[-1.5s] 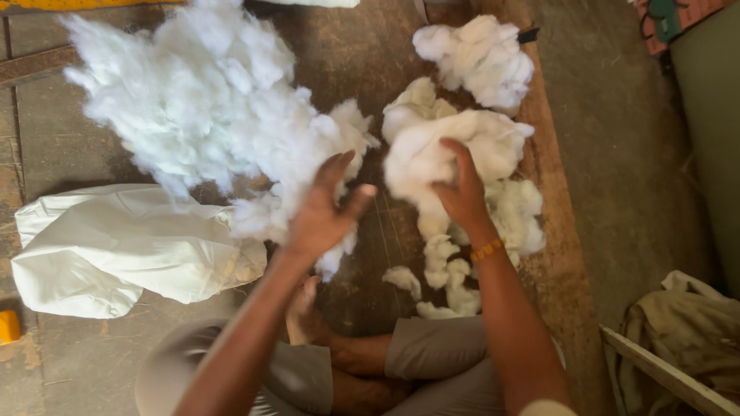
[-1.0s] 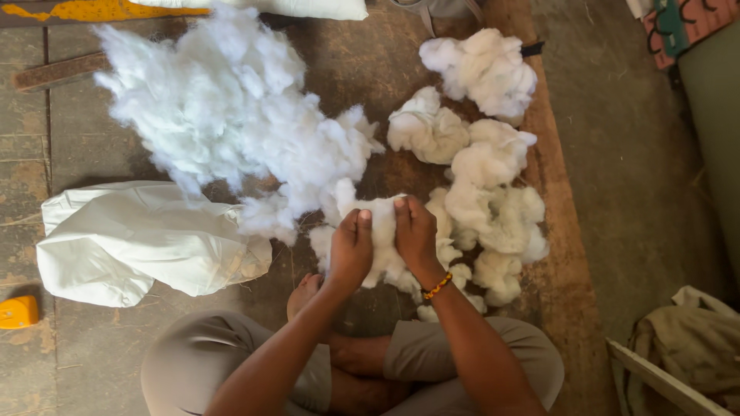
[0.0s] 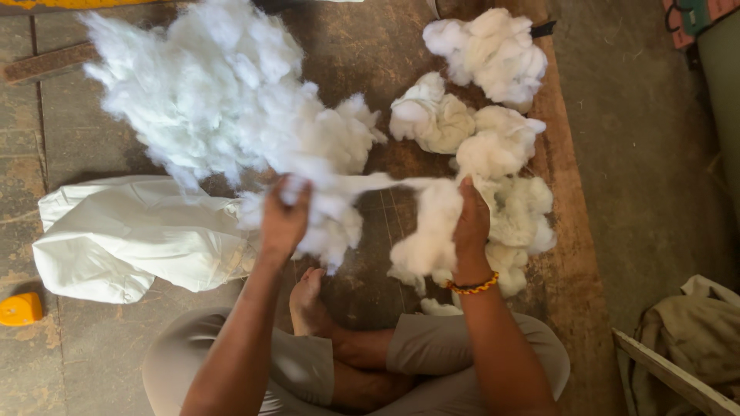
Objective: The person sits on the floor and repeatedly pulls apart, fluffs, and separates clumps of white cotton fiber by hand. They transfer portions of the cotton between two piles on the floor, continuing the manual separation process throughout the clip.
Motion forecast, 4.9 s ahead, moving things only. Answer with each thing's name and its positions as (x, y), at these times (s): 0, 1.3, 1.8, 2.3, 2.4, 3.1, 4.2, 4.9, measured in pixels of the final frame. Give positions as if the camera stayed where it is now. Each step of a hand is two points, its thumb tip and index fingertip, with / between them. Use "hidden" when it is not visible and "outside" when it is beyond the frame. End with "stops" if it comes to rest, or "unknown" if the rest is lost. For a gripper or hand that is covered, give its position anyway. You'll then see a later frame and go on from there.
white cotton clump: (376, 208) (332, 234) (365, 215) (389, 229) (339, 223) (342, 222) (309, 193) (307, 188)
left hand: (310, 184)/(275, 166) (289, 168)/(294, 197) (366, 206)/(353, 178) (370, 223)/(371, 215) (336, 203)/(335, 198) (323, 197)/(321, 201) (250, 179)/(269, 160) (297, 184)/(307, 221)
right hand: (458, 179)/(440, 186) (338, 256)/(341, 250) (377, 209)/(367, 209) (429, 173)/(420, 170) (451, 167)/(438, 164) (447, 170)/(434, 163) (368, 177)/(379, 150) (326, 204)/(325, 220)

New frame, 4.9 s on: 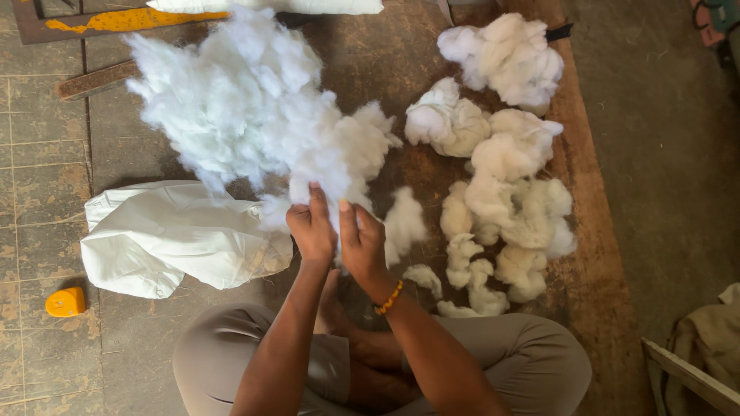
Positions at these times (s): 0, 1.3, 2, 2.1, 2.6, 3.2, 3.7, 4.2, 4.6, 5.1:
white cotton clump: (327, 191) (350, 186) (345, 184) (346, 188) (329, 186) (331, 189) (341, 182) (352, 183) (351, 189) (356, 201)
left hand: (318, 186)/(327, 222) (365, 202)/(362, 212) (354, 204)/(349, 200) (354, 201)/(348, 202) (313, 192)/(328, 189) (318, 191)/(336, 189) (339, 208)/(337, 199) (354, 206)/(351, 201) (351, 201)/(325, 183) (325, 185)/(331, 192)
right hand: (345, 205)/(344, 220) (380, 193)/(371, 187) (362, 211)/(363, 194) (368, 208)/(369, 198) (348, 216)/(354, 198) (336, 207)/(346, 174) (388, 171)/(394, 154) (368, 198)/(371, 181) (375, 203)/(374, 189) (373, 218)/(375, 194)

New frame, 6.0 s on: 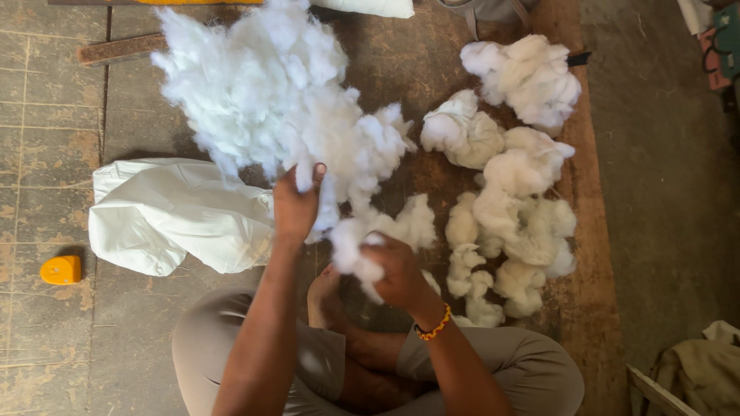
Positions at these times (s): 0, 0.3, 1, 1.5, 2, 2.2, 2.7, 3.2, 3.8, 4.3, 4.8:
white cotton clump: (327, 173) (360, 202) (363, 212) (393, 201) (385, 194) (392, 193) (365, 199) (365, 193) (344, 176) (336, 190) (360, 185)
left hand: (325, 169)/(319, 170) (355, 189)/(350, 188) (360, 201)/(359, 194) (369, 216)/(357, 192) (366, 215)/(361, 206) (358, 201)/(340, 184) (344, 190)/(330, 180) (365, 204)/(334, 181) (350, 185)/(356, 176) (319, 166)/(321, 165) (348, 175)/(347, 175)
right hand: (374, 255)/(364, 231) (369, 216)/(373, 191) (388, 195)/(382, 181) (437, 161)/(440, 155) (403, 187)/(403, 181) (430, 174)/(428, 170) (379, 203)/(382, 192) (375, 214)/(377, 202) (354, 209)/(365, 175) (358, 226)/(357, 220) (388, 209)/(390, 188)

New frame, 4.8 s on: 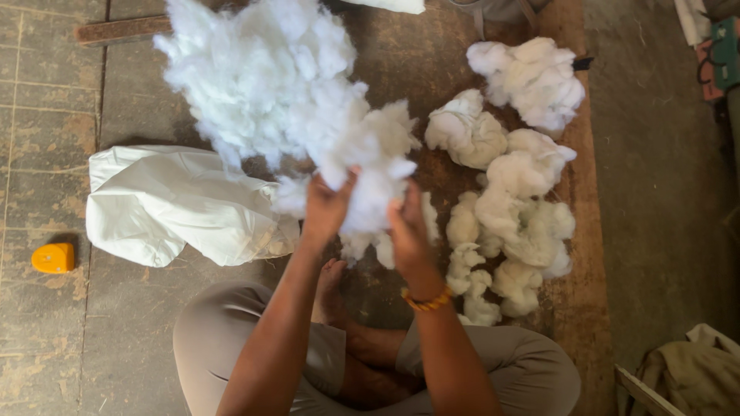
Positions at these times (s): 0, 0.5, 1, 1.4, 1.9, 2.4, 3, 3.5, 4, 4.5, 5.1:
white cotton clump: (368, 183) (353, 183) (377, 178) (373, 179) (360, 176) (333, 114) hidden hidden hidden hidden hidden
small white cotton tuft: (384, 244) (384, 244) (384, 244) (384, 244) (384, 244) (384, 244) (398, 226) (420, 232) (417, 232) (429, 247) (443, 249)
left hand: (354, 172)/(353, 172) (298, 160)/(324, 149) (343, 174)/(337, 162) (350, 186)/(339, 177) (335, 177)/(326, 165) (310, 138)/(280, 85) (377, 212)/(356, 175) (404, 221)/(404, 244) (407, 214)/(405, 212) (419, 252)/(408, 210) (422, 252)/(422, 246)
right hand: (394, 207)/(396, 187) (390, 201)/(391, 181) (406, 196)/(417, 173) (398, 197)/(407, 179) (389, 189)/(395, 170) (351, 136)/(353, 80) (395, 241)/(412, 214) (423, 227)/(435, 211) (414, 237)/(421, 220) (462, 211)/(446, 208) (474, 215)/(469, 209)

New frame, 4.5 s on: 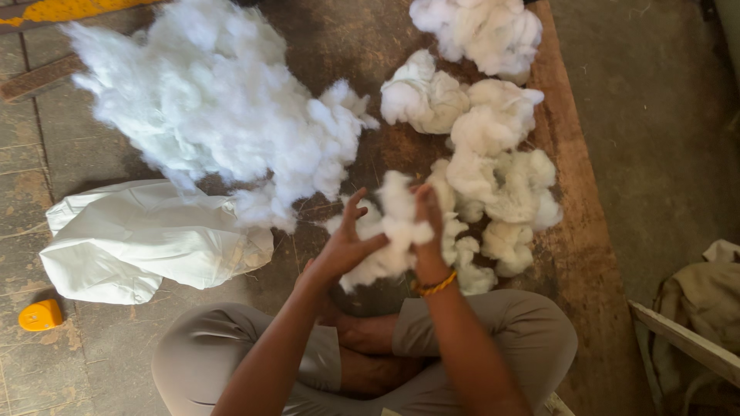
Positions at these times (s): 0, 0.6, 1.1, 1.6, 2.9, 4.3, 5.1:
small white cotton tuft: (391, 231) (401, 231) (373, 223) (405, 231) (399, 226) (365, 218) (367, 220)
left hand: (384, 238)/(366, 197) (384, 237)/(384, 231) (375, 228)/(375, 212) (395, 257)/(385, 248) (365, 214)/(355, 232) (345, 206)/(340, 199) (334, 192)/(333, 189)
right hand: (420, 186)/(408, 185) (431, 188)/(430, 182) (376, 220)/(378, 213) (438, 183)/(435, 181) (448, 185)/(438, 189) (375, 219)/(387, 192) (379, 209)/(385, 196)

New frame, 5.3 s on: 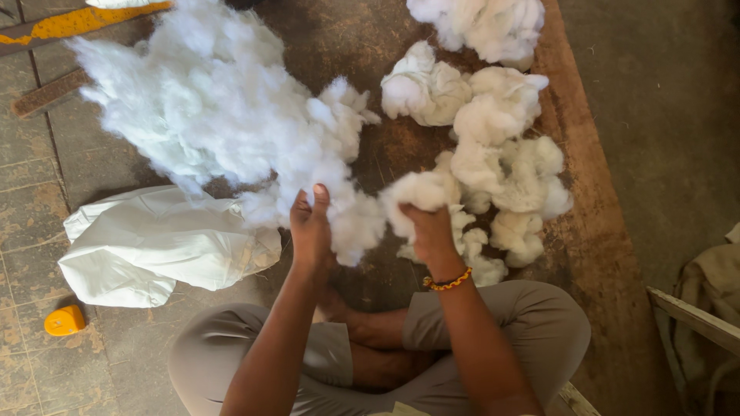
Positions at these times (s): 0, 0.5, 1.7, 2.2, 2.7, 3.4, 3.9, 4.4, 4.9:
small white cotton tuft: (376, 214) (360, 212) (371, 213) (377, 209) (343, 218) (379, 215) (361, 203) (361, 208) (345, 201)
left hand: (321, 184)/(332, 189) (344, 210)/(338, 192) (347, 201)/(353, 190) (372, 214)/(371, 213) (303, 197)/(297, 185) (360, 217)/(365, 210) (370, 216)/(358, 196) (342, 211)/(342, 194) (352, 210)/(338, 204)
right hand: (413, 189)/(406, 188) (362, 222)/(364, 213) (370, 220)/(382, 197) (375, 224)/(387, 198) (350, 247)/(357, 212) (383, 217)/(402, 189) (360, 233)/(377, 189) (391, 221)/(388, 201) (371, 230)/(369, 205)

